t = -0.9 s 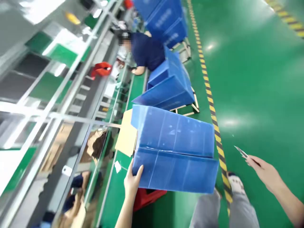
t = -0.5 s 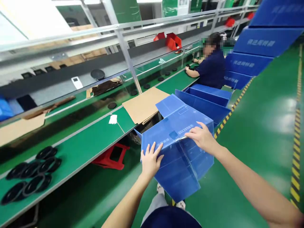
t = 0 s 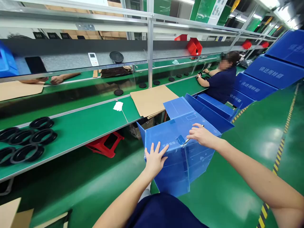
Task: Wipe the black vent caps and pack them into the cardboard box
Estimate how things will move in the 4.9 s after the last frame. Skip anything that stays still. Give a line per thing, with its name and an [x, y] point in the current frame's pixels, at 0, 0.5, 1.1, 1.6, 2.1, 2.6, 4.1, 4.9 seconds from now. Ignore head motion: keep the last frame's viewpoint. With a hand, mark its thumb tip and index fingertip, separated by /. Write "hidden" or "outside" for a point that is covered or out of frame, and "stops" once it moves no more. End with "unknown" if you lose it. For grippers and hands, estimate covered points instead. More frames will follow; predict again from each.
blue corrugated plastic box: [180, 144] [181, 143] [175, 136] [171, 125] [172, 134] [185, 154] [186, 177] [159, 162]
silver utility knife: [191, 136] [168, 128] [148, 120] [123, 110] stops
left hand: [164, 157]/[168, 146] [168, 159]/[173, 147] [165, 155]/[167, 146] [163, 149]/[164, 138] [153, 137]/[157, 133] [167, 147]/[162, 149] unknown
right hand: [194, 135]/[189, 139] [211, 136]/[206, 140] [144, 122]/[145, 123] [121, 116]/[122, 115] [180, 148]/[191, 137] [193, 155]/[202, 144] [208, 176]/[207, 175] [180, 172]/[183, 159]

